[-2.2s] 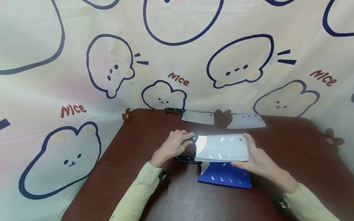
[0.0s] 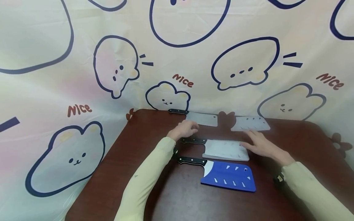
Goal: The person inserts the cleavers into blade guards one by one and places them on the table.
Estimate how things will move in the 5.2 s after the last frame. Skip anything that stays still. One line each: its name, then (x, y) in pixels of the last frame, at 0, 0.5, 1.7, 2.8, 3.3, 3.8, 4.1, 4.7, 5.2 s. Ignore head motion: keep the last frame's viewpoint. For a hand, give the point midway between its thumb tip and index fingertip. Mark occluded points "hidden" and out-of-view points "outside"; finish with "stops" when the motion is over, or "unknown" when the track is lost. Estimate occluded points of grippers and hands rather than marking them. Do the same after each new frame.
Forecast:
steel cleaver with black handle: (198, 118) (198, 118) (198, 118) (198, 120) (195, 123) (194, 124) (194, 125) (193, 127) (190, 130)
translucent white blade guard: (251, 123) (251, 123) (251, 123) (249, 131) (248, 133) stops
left hand: (195, 129) (187, 124) (182, 118) (178, 119) (174, 124) (173, 127) (173, 128) (170, 128) (166, 130)
right hand: (239, 137) (244, 132) (248, 131) (253, 137) (254, 136) (255, 135) (255, 135) (252, 139) (254, 140)

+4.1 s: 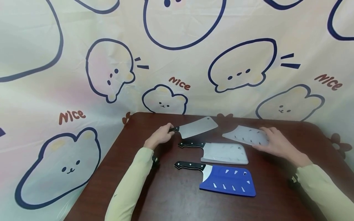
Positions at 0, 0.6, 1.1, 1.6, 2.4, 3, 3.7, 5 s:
steel cleaver with black handle: (192, 128) (191, 131) (188, 135) (185, 138) (185, 138) (186, 140) (185, 138) (186, 145)
translucent white blade guard: (247, 136) (245, 138) (245, 138) (246, 139) (247, 139) (248, 139) (248, 139) (243, 148)
left hand: (170, 131) (167, 132) (163, 134) (161, 135) (161, 136) (162, 137) stops
right hand: (254, 137) (251, 142) (253, 144) (253, 144) (255, 145) (255, 145) (256, 145) (249, 151)

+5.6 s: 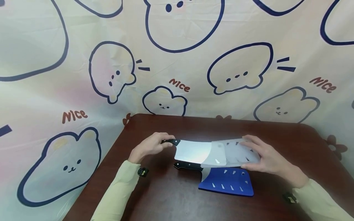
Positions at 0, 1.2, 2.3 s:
steel cleaver with black handle: (192, 152) (211, 142) hidden
translucent white blade guard: (231, 153) (222, 143) hidden
left hand: (170, 142) (190, 134) unknown
right hand: (238, 154) (228, 146) unknown

